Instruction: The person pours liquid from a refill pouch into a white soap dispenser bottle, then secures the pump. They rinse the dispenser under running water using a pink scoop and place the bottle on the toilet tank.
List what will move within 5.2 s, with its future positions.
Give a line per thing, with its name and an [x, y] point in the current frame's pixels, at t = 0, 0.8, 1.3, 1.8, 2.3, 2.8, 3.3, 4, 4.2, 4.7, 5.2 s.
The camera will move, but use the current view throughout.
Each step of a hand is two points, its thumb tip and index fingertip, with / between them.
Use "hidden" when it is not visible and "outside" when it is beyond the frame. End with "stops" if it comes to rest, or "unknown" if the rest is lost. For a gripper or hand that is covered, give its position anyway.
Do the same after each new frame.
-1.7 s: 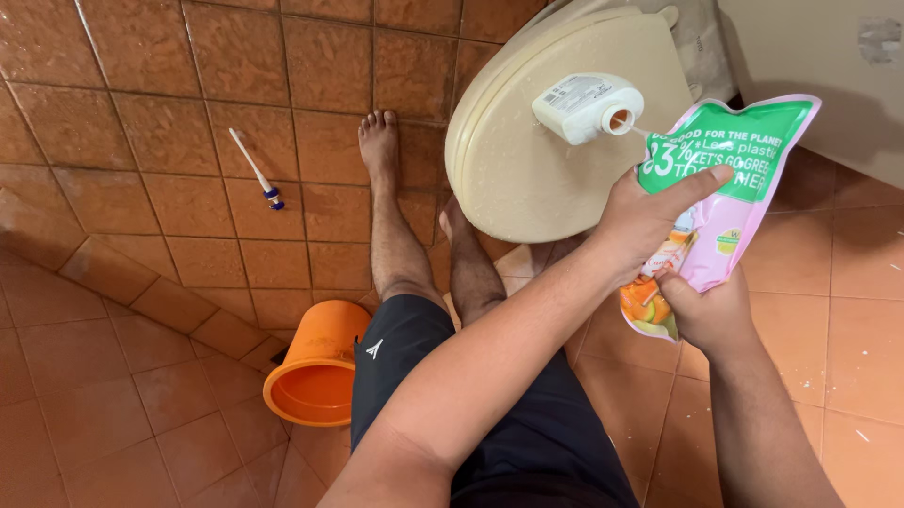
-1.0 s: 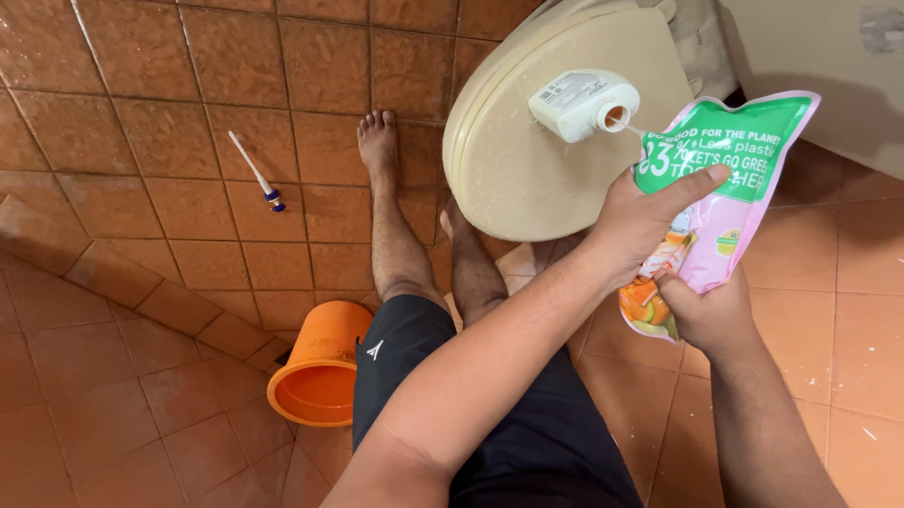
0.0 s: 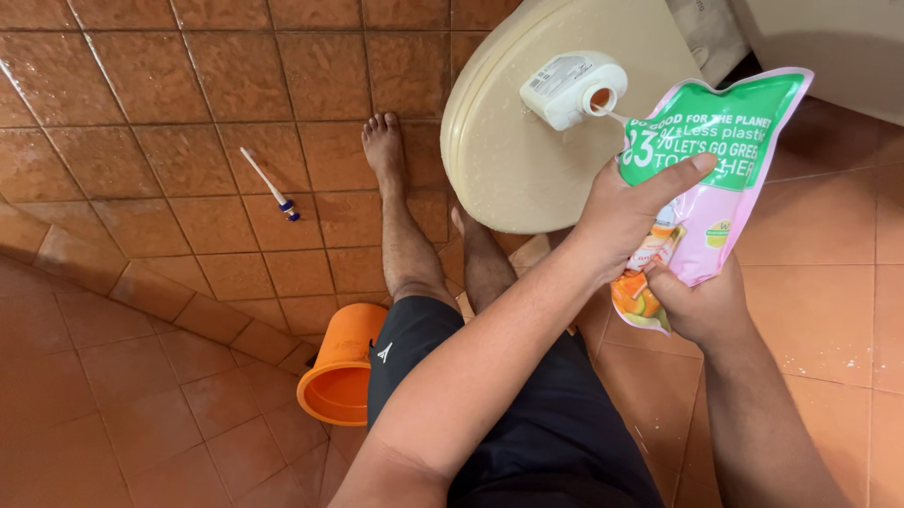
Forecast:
green and pink refill pouch: [698, 192] [702, 185] [702, 186] [712, 194] stops
left hand: [704, 163]/[706, 155] [709, 156]/[713, 154] [707, 157]/[710, 154] [720, 167]/[724, 160] [729, 171]/[729, 162] stops
right hand: [653, 266]/[658, 218] [657, 260]/[661, 213] [657, 263]/[660, 216] [666, 269]/[671, 218] [673, 273]/[683, 219] stops

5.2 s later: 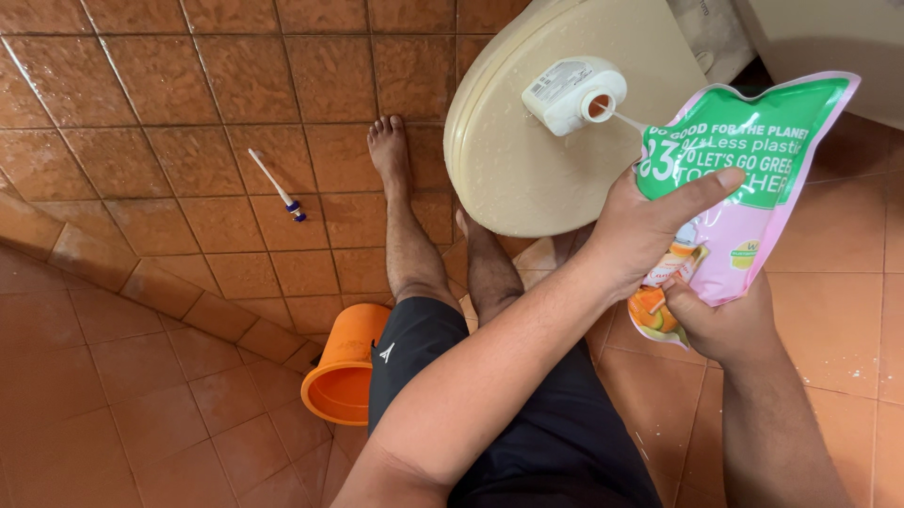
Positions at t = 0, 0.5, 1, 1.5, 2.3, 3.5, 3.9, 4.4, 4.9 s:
green and pink refill pouch: [722, 200] [722, 201] [725, 201] [726, 203] [732, 202] [716, 210] [701, 227] [675, 234] [681, 227]
right hand: [674, 283]/[685, 224] [673, 284]/[685, 223] [677, 285]/[689, 220] [677, 287]/[687, 225] [680, 281]/[697, 218] [657, 289]/[672, 229] [638, 302]/[656, 242] [611, 303]/[623, 261] [621, 288]/[733, 239]

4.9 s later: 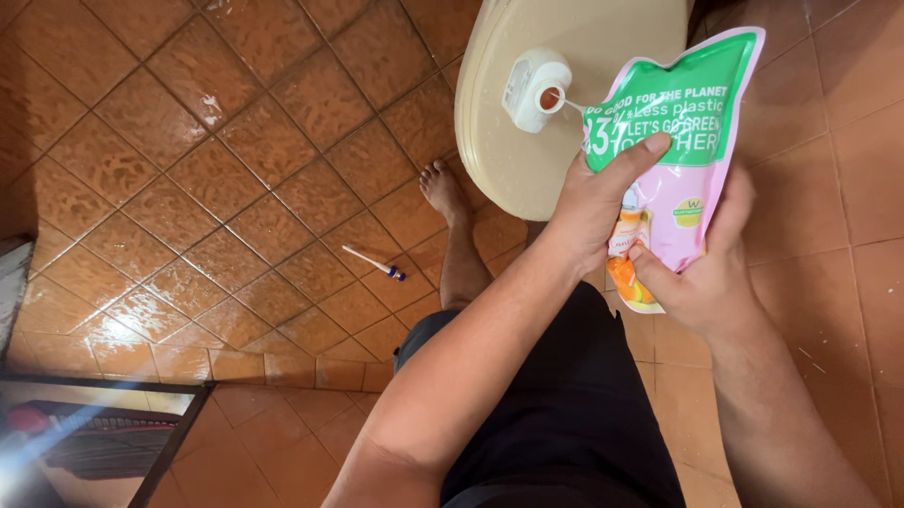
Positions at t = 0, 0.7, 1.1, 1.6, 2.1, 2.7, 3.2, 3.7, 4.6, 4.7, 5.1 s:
green and pink refill pouch: [661, 168] [646, 167] [650, 167] [648, 165] [642, 164] [644, 162] [641, 162] [644, 162] [644, 167] [648, 167] [655, 170]
left hand: [657, 140]/[668, 134] [639, 138]/[653, 128] [643, 137]/[659, 128] [641, 136]/[656, 128] [633, 134]/[648, 125] [637, 132]/[654, 121] [633, 132]/[648, 124] [636, 131]/[654, 124] [638, 136]/[651, 130] [641, 139]/[654, 131] [648, 144]/[662, 139]
right hand: [639, 243]/[714, 156] [605, 255]/[670, 145] [607, 255]/[670, 148] [618, 246]/[666, 144] [616, 244]/[658, 143] [620, 241]/[663, 143] [617, 241]/[659, 144] [617, 242]/[663, 143] [615, 246]/[663, 149] [618, 249]/[666, 151] [624, 253]/[676, 157]

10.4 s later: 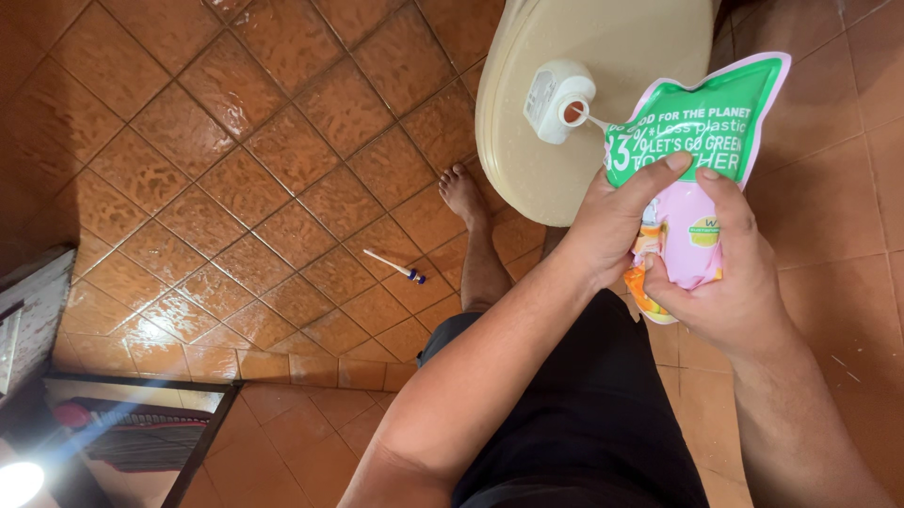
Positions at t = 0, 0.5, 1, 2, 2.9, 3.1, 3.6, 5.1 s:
green and pink refill pouch: [684, 182] [683, 183] [683, 182] [684, 183] [685, 183] [685, 181] [687, 179] [714, 151]
left hand: [678, 161]/[691, 154] [678, 161]/[692, 155] [678, 161]/[691, 154] [680, 162]/[688, 155] [680, 160]/[690, 158] [682, 158]/[694, 157] [681, 156]/[693, 155] [701, 133]/[717, 109]
right hand: [652, 264]/[706, 177] [651, 264]/[703, 177] [651, 263]/[706, 179] [650, 263]/[708, 176] [649, 262]/[706, 179] [650, 261]/[709, 178] [660, 261]/[710, 177] [710, 215]/[742, 149]

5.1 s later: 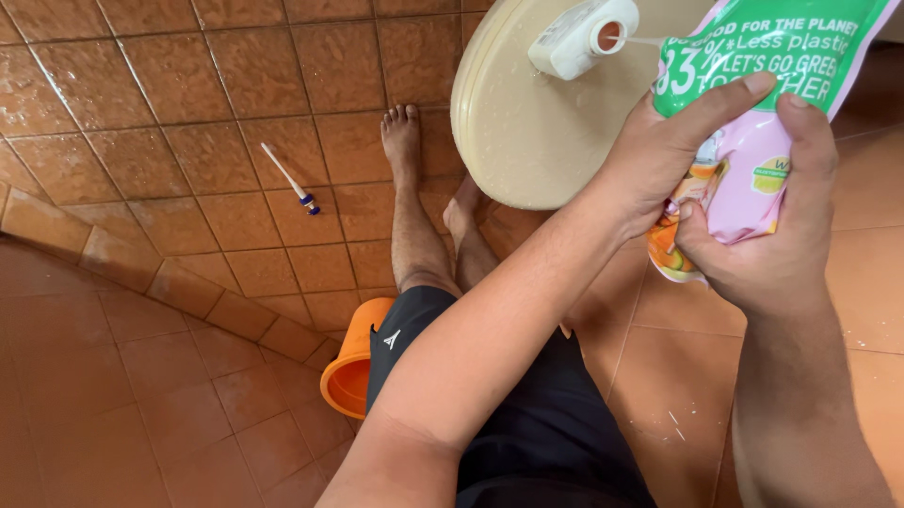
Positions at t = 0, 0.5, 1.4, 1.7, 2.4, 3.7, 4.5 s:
green and pink refill pouch: [744, 124] [743, 122] [734, 123] [736, 125] [698, 126] [753, 166] hidden
left hand: [751, 91]/[768, 81] [753, 83]/[764, 73] [744, 88]/[751, 82] [747, 93]/[753, 87] [716, 115]/[706, 91] [784, 222]/[744, 146] unknown
right hand: [689, 206]/[784, 123] [686, 205]/[787, 118] [675, 208]/[778, 118] [663, 210]/[781, 121] [637, 200]/[794, 118] outside unknown

